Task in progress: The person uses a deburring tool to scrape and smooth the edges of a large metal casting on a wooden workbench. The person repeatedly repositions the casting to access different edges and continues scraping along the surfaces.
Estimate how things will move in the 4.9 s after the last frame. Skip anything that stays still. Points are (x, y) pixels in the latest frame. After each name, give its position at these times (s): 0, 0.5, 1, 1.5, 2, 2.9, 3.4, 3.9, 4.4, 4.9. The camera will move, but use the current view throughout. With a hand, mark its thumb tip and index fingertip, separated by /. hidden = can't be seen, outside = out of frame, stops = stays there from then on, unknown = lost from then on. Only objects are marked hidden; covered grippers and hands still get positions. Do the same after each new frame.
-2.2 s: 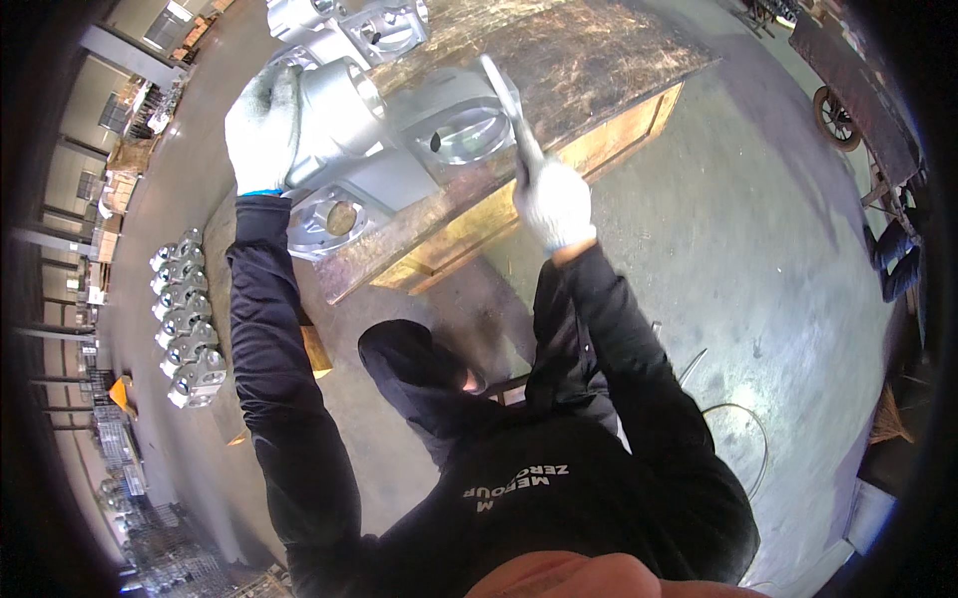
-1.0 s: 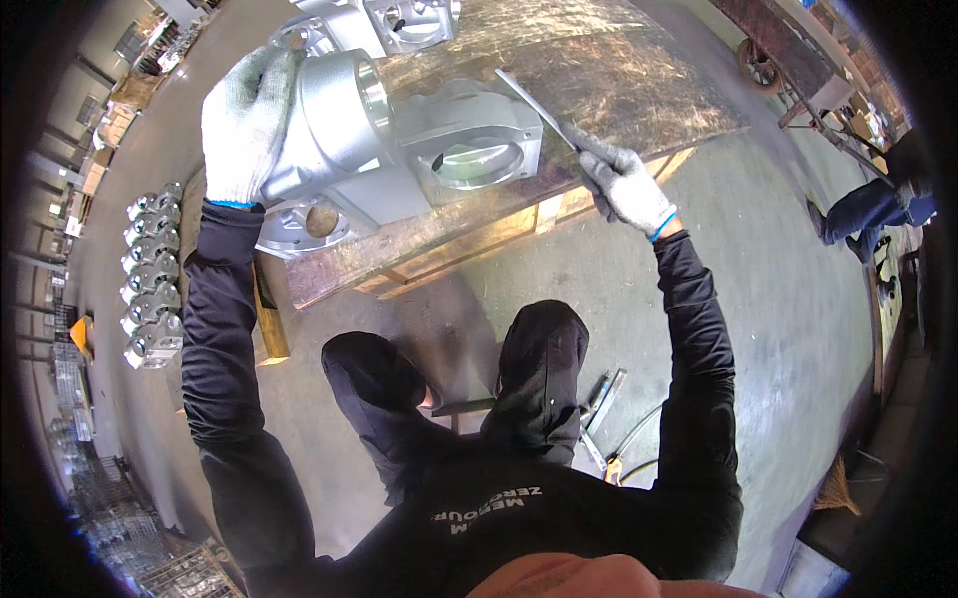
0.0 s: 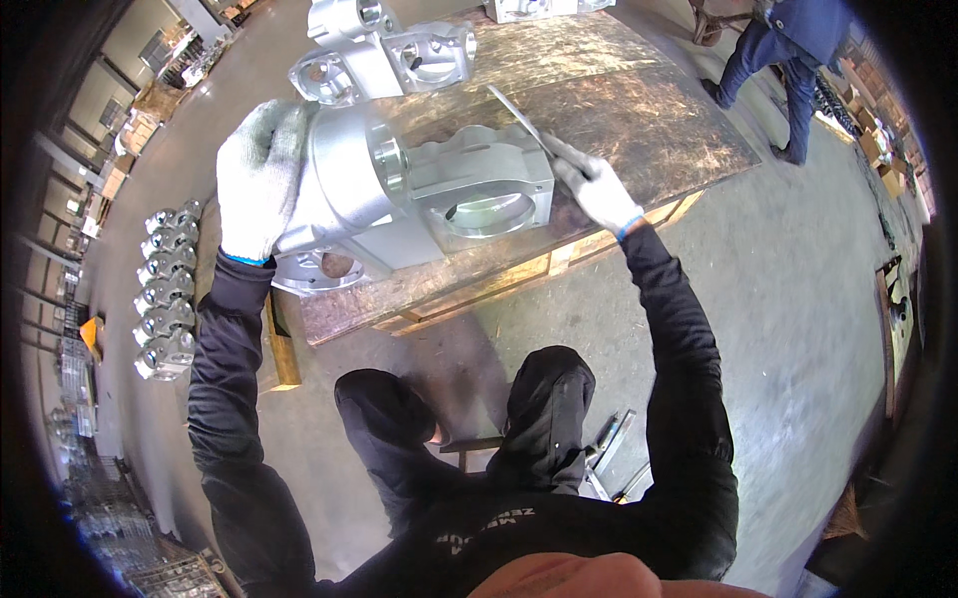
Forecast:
large silver metal casting: (392, 202) (382, 212) (370, 263) (355, 304) (364, 313) (389, 290) (399, 291) (421, 297) (430, 295) (368, 307)
metal deburring file: (528, 127) (526, 122) (537, 128) (560, 164) (546, 165) (434, 202) (441, 238) (440, 243) (431, 239) (483, 253)
left hand: (290, 118)/(301, 111) (302, 118)/(301, 110) (320, 237)/(318, 204) (395, 387)/(393, 365) (432, 413)/(430, 402) (462, 454)/(482, 457) (469, 460)/(436, 452) (517, 485)/(471, 470) (499, 476)/(498, 464) (426, 421)/(439, 414)
right hand: (555, 164)/(542, 137) (552, 158)/(539, 130) (567, 152)/(564, 149) (573, 180)/(578, 169) (573, 194)/(579, 187) (482, 251)/(457, 208) (490, 293)/(458, 247) (484, 313)/(463, 266) (494, 302)/(453, 257) (528, 310)/(513, 264)

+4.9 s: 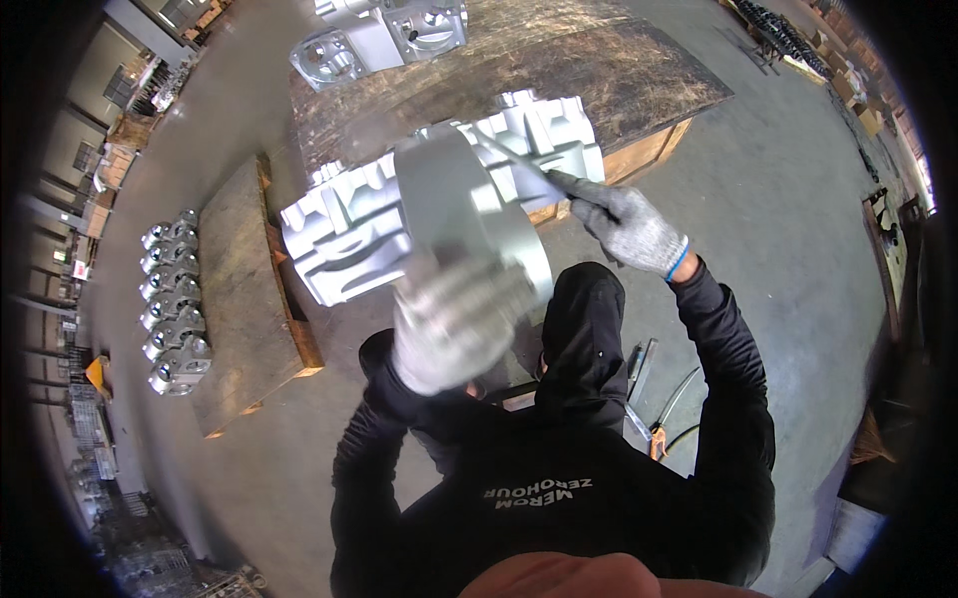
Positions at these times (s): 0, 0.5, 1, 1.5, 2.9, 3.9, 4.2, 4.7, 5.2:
large silver metal casting: (446, 197) (418, 140) (409, 139) (408, 135) (420, 139) stops
metal deburring file: (525, 163) (456, 139) (463, 100) (446, 133) (456, 100) (455, 70) (425, 44) (426, 39) (447, 58)
left hand: (507, 304)/(524, 284) (364, 41)/(371, 35) (362, 45)/(367, 39) (352, 47)/(355, 41) (347, 54)/(349, 49) (354, 44)/(359, 27) (356, 31)/(356, 16) (348, 41)/(342, 9) (341, 37)/(327, 7)
right hand: (571, 205)/(551, 171) (455, 200)/(456, 161) (442, 153)/(456, 122) (440, 156)/(422, 160) (467, 119)/(456, 137) (481, 84)/(464, 93) (479, 72)/(456, 78) (480, 74)/(457, 60) (480, 86)/(457, 49)

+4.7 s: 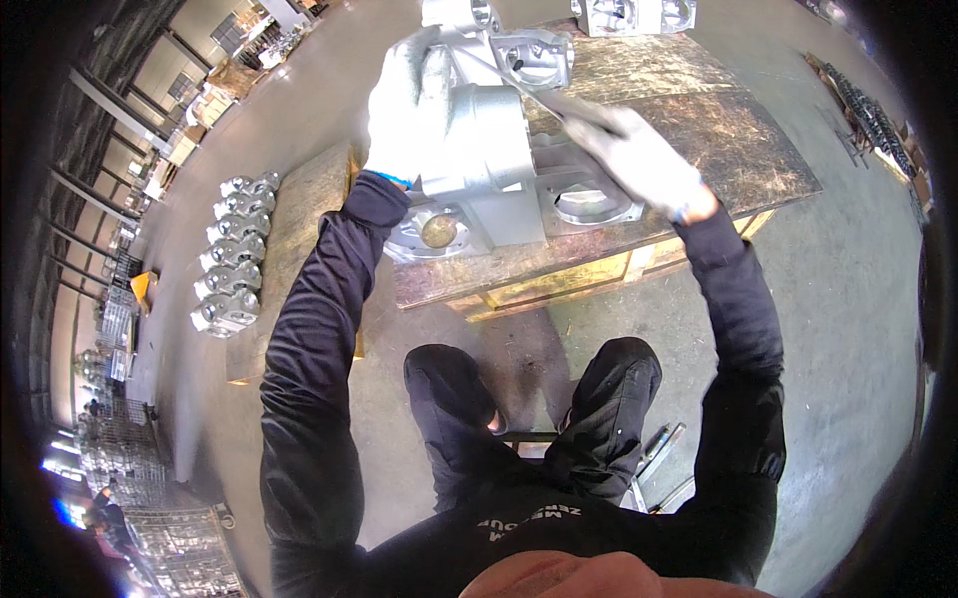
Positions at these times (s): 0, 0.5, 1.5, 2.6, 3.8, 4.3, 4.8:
large silver metal casting: (491, 176) (496, 178) (490, 182) (470, 175) (497, 185) stops
metal deburring file: (516, 85) (533, 110) (528, 138) (490, 94) (522, 130) (524, 89) (519, 80)
left hand: (440, 71)/(437, 37) (433, 66)/(422, 31) (449, 54)/(437, 31) (470, 71)/(461, 74) (467, 46)/(426, 4) (471, 42)/outside (508, 60)/(468, 12)
right hand: (564, 135)/(546, 112) (561, 148)/(545, 103) (549, 214)/(548, 158) (497, 197)/(520, 139) (522, 196)/(533, 145) (541, 158)/(532, 111) (551, 129)/(533, 113)

